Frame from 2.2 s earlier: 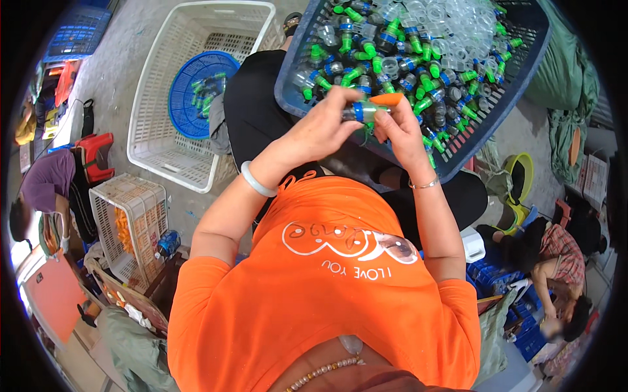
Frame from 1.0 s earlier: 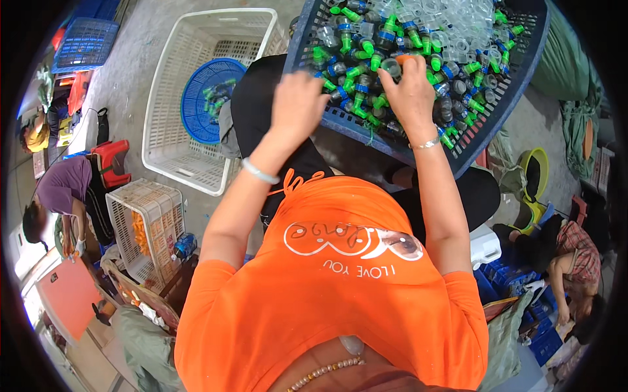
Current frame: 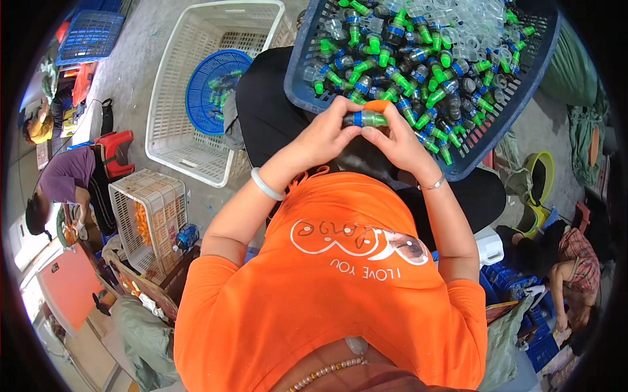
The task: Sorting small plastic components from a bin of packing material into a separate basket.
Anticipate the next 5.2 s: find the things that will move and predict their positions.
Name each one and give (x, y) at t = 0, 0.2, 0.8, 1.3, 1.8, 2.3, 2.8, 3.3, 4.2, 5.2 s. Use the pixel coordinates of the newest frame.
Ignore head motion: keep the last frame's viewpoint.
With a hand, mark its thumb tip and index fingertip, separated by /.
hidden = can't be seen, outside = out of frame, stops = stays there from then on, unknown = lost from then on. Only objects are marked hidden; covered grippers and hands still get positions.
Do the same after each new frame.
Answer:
green and blue plastic nozzle: (361, 119) (358, 127) (216, 83) hidden hidden hidden hidden hidden hidden hidden
clear plastic cap: (374, 120) (372, 127) (222, 78) hidden hidden hidden hidden hidden hidden hidden
green and blue plastic nozzle: hidden hidden hidden hidden (346, 59) (376, 106) (367, 117) (362, 136) hidden hidden
clear plastic cap: (311, 73) (311, 73) (310, 73) (354, 93) (412, 117) (397, 117) (379, 127) (374, 141) hidden hidden
left hand: (359, 131)/(358, 111) (355, 138)/(359, 115) (225, 88)/(209, 83) (332, 67)/(328, 60) (348, 59)/(346, 61) (369, 91)/(373, 84) (372, 105)/(375, 87) (357, 116)/(362, 102) (332, 102)/(334, 95) (357, 93)/(354, 90)
right hand: (366, 123)/(368, 117) (364, 127)/(371, 122) (313, 88)/(322, 78) (348, 102)/(358, 89) (397, 123)/(411, 111) (385, 121)/(398, 103) (373, 128)/(377, 127) (357, 152)/(370, 138) (370, 103)/(380, 94) (455, 49)/(472, 45)

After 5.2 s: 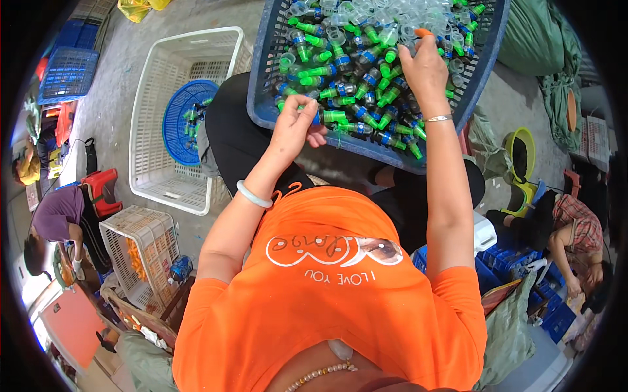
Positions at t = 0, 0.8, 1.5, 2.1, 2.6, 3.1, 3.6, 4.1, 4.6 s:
green and blue plastic nozzle: (324, 117) (332, 108) (339, 124) (271, 109) hidden hidden hidden hidden hidden
clear plastic cap: hidden (372, 103) (352, 126) (282, 103) hidden hidden hidden hidden hidden
green and blue plastic nozzle: hidden hidden hidden hidden hidden (311, 86) (324, 111) (319, 119) (198, 96)
clear plastic cap: hidden hidden hidden hidden hidden (362, 88) (337, 110) (330, 120) (205, 91)
left hand: (314, 106)/(313, 103) (328, 111)/(327, 104) (335, 127)/(337, 119) (269, 122)/(259, 104) (304, 90)/(302, 74) (303, 71)/(317, 74) (316, 88)/(322, 89) (313, 95)/(317, 92) (211, 96)/(203, 90)
right hand: (405, 44)/(421, 36) (382, 108)/(386, 105) (351, 131)/(351, 116) (321, 100)/(330, 93) (357, 60)/(354, 45) (355, 90)/(362, 80) (332, 110)/(340, 101) (321, 132)/(328, 108) (331, 48)/(346, 34)

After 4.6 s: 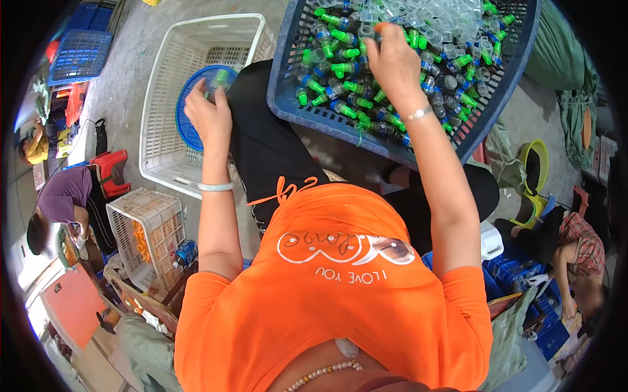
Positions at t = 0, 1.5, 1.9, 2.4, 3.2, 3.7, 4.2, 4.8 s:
green and blue plastic nozzle: hidden (350, 115) (347, 131) hidden hidden hidden hidden hidden
clear plastic cap: hidden (363, 115) (361, 131) hidden hidden hidden hidden hidden
green and blue plastic nozzle: hidden hidden hidden hidden (342, 101) (343, 120) (339, 123) hidden
clear plastic cap: hidden hidden hidden hidden (378, 97) (348, 119) (348, 124) hidden
left hand: (229, 84)/(221, 77) (353, 124)/(347, 105) (348, 145)/(344, 124) (258, 97)/(249, 84) (338, 84)/(351, 89) (337, 85)/(334, 81) (331, 94)/(329, 75) (190, 92)/(179, 89)
right hand: (358, 43)/(374, 31) (366, 115)/(362, 108) (353, 140)/(355, 133) (382, 43)/(378, 22) (373, 95)/(379, 87) (342, 111)/(349, 105) (338, 132)/(349, 121) (465, 179)/(339, 127)

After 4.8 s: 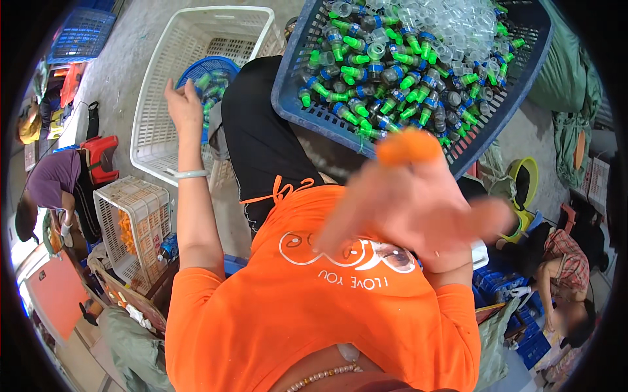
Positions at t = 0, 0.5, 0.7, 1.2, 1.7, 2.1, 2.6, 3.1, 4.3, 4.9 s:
green and blue plastic nozzle: hidden hidden hidden (338, 69) (339, 119) (330, 125) (325, 126) (250, 97) hidden hidden
clear plastic cap: hidden hidden hidden (381, 59) (350, 119) (340, 125) (333, 125) (258, 95) hidden hidden
green and blue plastic nozzle: hidden hidden hidden hidden hidden hidden hidden hidden (331, 68) (344, 105)
clear plastic cap: hidden hidden hidden hidden hidden hidden hidden hidden (377, 89) (357, 104)
left hand: (191, 82)/(180, 78) (315, 79)/(320, 65) (329, 61)/(336, 43) (336, 70)/(333, 58) (339, 100)/(334, 93) (329, 109)/(325, 100) (315, 97)/(322, 94) (241, 93)/(231, 85) (331, 87)/(329, 82) (338, 83)/(335, 84)
right hand: (478, 201)/(370, 141) (565, 212)/(554, 210) (405, 76)/(409, 59) (383, 67)/(390, 55) (349, 122)/(348, 107) (332, 134)/(332, 115) (324, 135)/(332, 120) (300, 93)/(312, 85) (383, 83)/(382, 77) (354, 109)/(354, 92)

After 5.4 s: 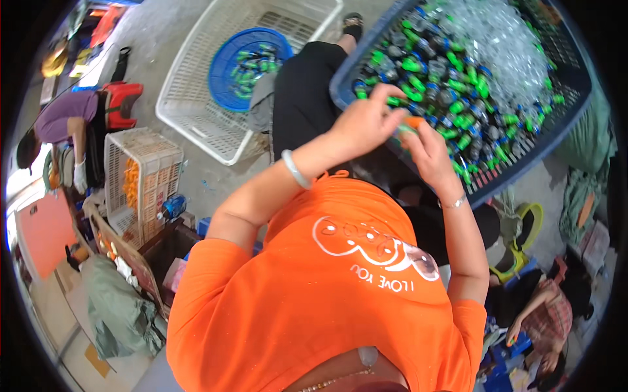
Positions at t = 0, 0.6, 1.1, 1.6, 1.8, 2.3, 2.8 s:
green and blue plastic nozzle: (401, 130) (384, 135) hidden hidden hidden hidden hidden
clear plastic cap: (408, 134) (391, 139) hidden hidden hidden hidden hidden
green and blue plastic nozzle: hidden hidden hidden (413, 72) (412, 64) (408, 121) (394, 135)
clear plastic cap: hidden hidden hidden (422, 131) (439, 138) (425, 126) (404, 138)
left hand: (404, 111)/(399, 97) (386, 114)/(389, 106) (305, 65)/(302, 50) (411, 74)/(418, 64) (414, 69)/(416, 60) (418, 106)/(417, 94) (403, 109)/(408, 94)
right hand: (400, 138)/(408, 123) (384, 142)/(392, 141) (383, 74)/(380, 63) (416, 130)/(423, 116) (442, 138)/(445, 126) (430, 125)/(433, 113) (395, 145)/(405, 130)

